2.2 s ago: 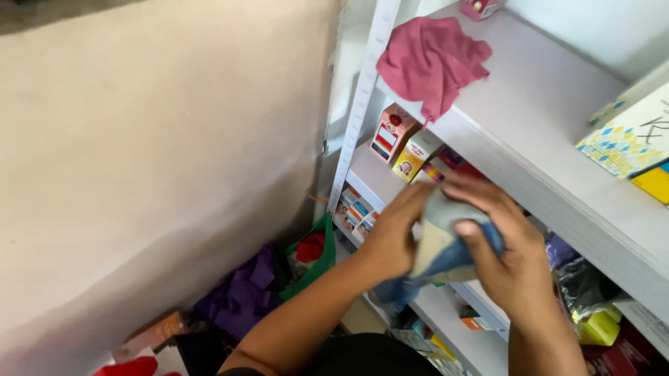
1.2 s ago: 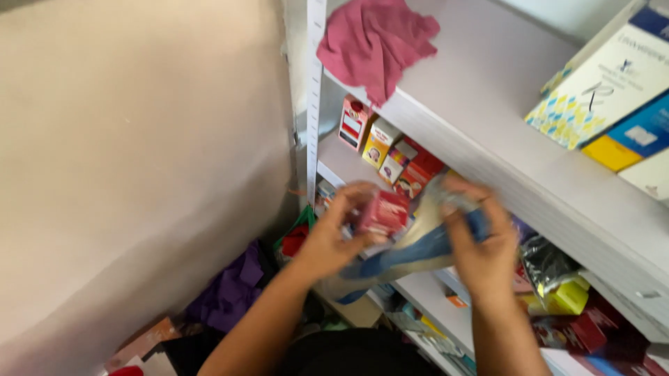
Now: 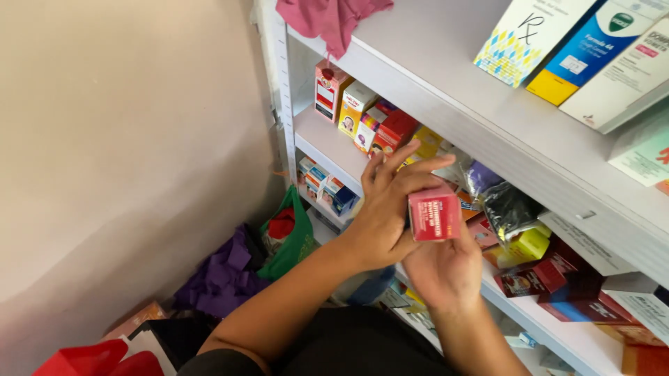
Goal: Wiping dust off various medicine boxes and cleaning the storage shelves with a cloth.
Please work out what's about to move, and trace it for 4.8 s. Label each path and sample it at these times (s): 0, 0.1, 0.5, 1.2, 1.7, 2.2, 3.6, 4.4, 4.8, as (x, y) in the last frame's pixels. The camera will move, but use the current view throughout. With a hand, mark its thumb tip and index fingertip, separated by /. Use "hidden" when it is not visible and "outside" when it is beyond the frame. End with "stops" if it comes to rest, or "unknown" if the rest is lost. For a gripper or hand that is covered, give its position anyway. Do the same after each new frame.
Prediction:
blue and beige checked cloth: (368, 284) (376, 272) (404, 242) (407, 247) (426, 246) (430, 245) (467, 154) (478, 110) (476, 96)
red and pink medicine box: (434, 214) (423, 207) (404, 178) (403, 176) (409, 189) (417, 186) (484, 34) (493, 21) (494, 22)
left hand: (444, 230)/(443, 182) (439, 224)/(440, 185) (429, 203)/(409, 158) (373, 165)/(389, 116) (369, 164)/(412, 131) (375, 159)/(423, 127) (477, 56)/outside (454, 54)/outside (443, 69)/(479, 18)
right hand: (460, 207)/(429, 182) (473, 203)/(450, 189) (418, 226)/(418, 202) (412, 237)/(429, 219) (405, 227)/(426, 237) (409, 226)/(431, 228) (479, 88)/(516, 38) (482, 57)/(509, 23) (480, 53)/(507, 18)

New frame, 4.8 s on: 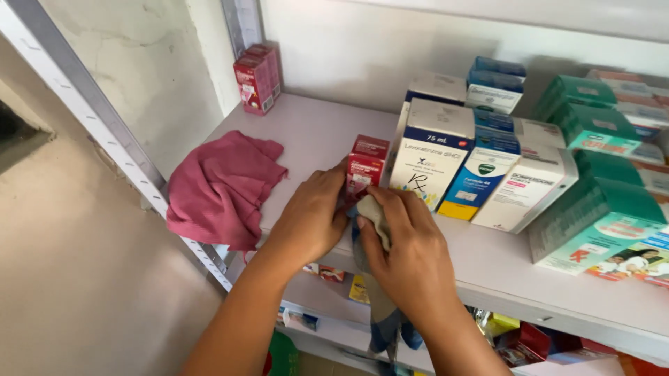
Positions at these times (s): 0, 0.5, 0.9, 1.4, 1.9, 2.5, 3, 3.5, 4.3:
blue and beige checked cloth: (376, 272) (302, 282) (263, 217) (270, 209) (249, 224) (288, 339) outside (280, 366) (263, 373)
red and pink medicine box: (366, 165) (329, 181) stops
red and pink medicine box: (253, 86) (253, 86) (253, 86) (247, 79) (214, 78) (232, 274) (235, 339) (249, 329) (210, 328)
left hand: (339, 215)/(351, 163) (261, 114)/(243, 85) (225, 70)/(217, 53) (246, 90)/(232, 68) (232, 101)/(204, 60) (252, 293)/(218, 247) (269, 350)/(238, 309) (273, 359)/(252, 299) (200, 346)/(221, 297)
right hand: (363, 221)/(372, 187) (288, 238)/(263, 198) (248, 105)/(249, 90) (247, 111)/(244, 84) (242, 136)/(245, 92) (306, 280)/(322, 251) (296, 318)/(276, 310) (277, 348)/(274, 321) (261, 334)/(268, 285)

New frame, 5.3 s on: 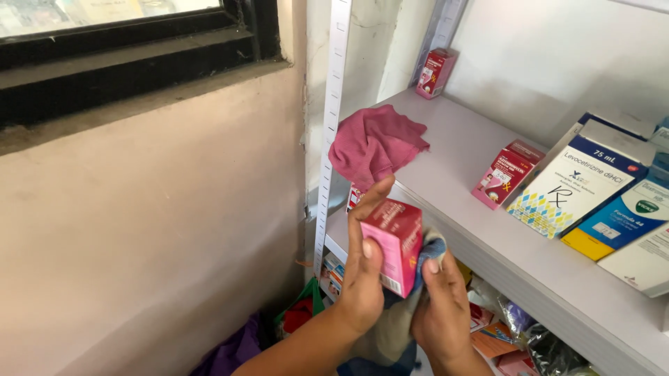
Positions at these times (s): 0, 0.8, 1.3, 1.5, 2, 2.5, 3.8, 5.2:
blue and beige checked cloth: (402, 308) (436, 303) (457, 292) (465, 297) (473, 294) (474, 287) (401, 209) (410, 203)
red and pink medicine box: (393, 245) (436, 186) (496, 188) (503, 185) (512, 178) (517, 176) (525, 175) (525, 175)
red and pink medicine box: (436, 73) (436, 73) (436, 73) (436, 73) (436, 73) (436, 73) (436, 73) (415, 53)
left hand: (367, 244)/(381, 187) (432, 200)/(417, 151) (488, 195)/(493, 161) (485, 210)/(492, 151) (490, 201)/(506, 155) (501, 200)/(507, 167) (436, 84)/(420, 54) (424, 94)/(417, 64)
right hand: (432, 260)/(421, 230) (474, 255)/(469, 251) (500, 236)/(523, 199) (497, 236)/(526, 196) (499, 229)/(539, 185) (501, 225)/(537, 182) (440, 92)/(458, 88) (430, 88)/(445, 75)

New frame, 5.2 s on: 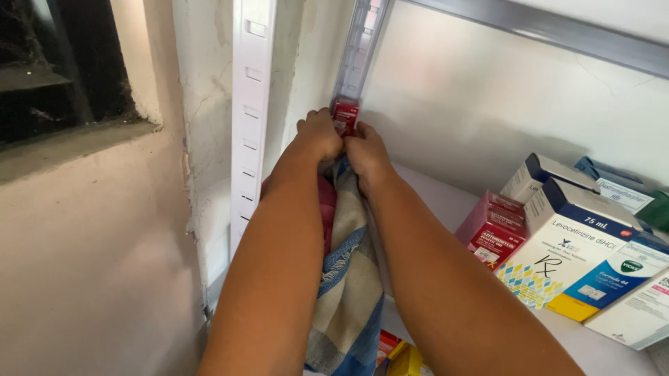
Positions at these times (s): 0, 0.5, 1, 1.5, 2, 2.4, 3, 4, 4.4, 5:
blue and beige checked cloth: (345, 277) (334, 286) outside outside outside outside outside outside outside outside
red and pink medicine box: (345, 117) (372, 110) (419, 189) outside outside outside outside outside outside outside
left hand: (340, 145)/(324, 110) (361, 131)/(348, 95) (413, 231)/(389, 159) outside outside outside outside outside outside outside
right hand: (345, 139)/(357, 122) (358, 143)/(362, 122) (430, 288)/(432, 221) outside outside outside outside outside outside outside

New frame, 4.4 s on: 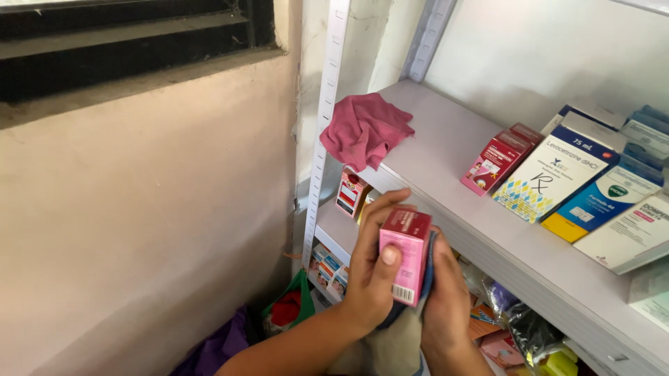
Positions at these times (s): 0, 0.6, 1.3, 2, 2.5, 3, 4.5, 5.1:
blue and beige checked cloth: (402, 329) (415, 324) (384, 341) (420, 317) (472, 310) (472, 318) stops
red and pink medicine box: (405, 255) (428, 276) (443, 277) (439, 213) (481, 187) (477, 182) (489, 172) (490, 172)
left hand: (391, 244)/(394, 200) (404, 246)/(420, 217) (459, 295)/(447, 241) (444, 241)/(438, 191) (476, 191)/(483, 159) (468, 209)/(477, 154) (503, 200)/(506, 113) (508, 199)/(526, 162)
right hand: (442, 246)/(424, 222) (480, 244)/(443, 204) (447, 260)/(433, 247) (441, 253)/(469, 240) (484, 216)/(501, 205) (488, 217)/(507, 202) (481, 214)/(527, 178) (480, 217)/(524, 181)

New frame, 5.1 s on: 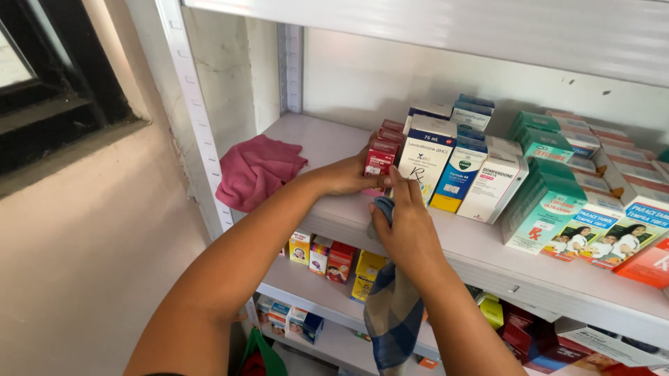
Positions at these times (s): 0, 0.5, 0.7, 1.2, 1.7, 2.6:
blue and beige checked cloth: (393, 298) (380, 284) (337, 275) (233, 272) (253, 326) (241, 294)
pink cloth: (258, 170) (258, 170) (258, 170) (256, 164) (307, 190) (309, 168)
left hand: (392, 184)/(398, 149) (371, 211)/(346, 146) (333, 239)/(311, 181) (252, 211)/(242, 197) (292, 223)/(297, 188) (268, 210)/(276, 180)
right hand: (374, 207)/(394, 167) (374, 197)/(379, 182) (348, 191)/(317, 186) (231, 164)/(230, 138) (300, 169)/(315, 152) (291, 156)/(291, 146)

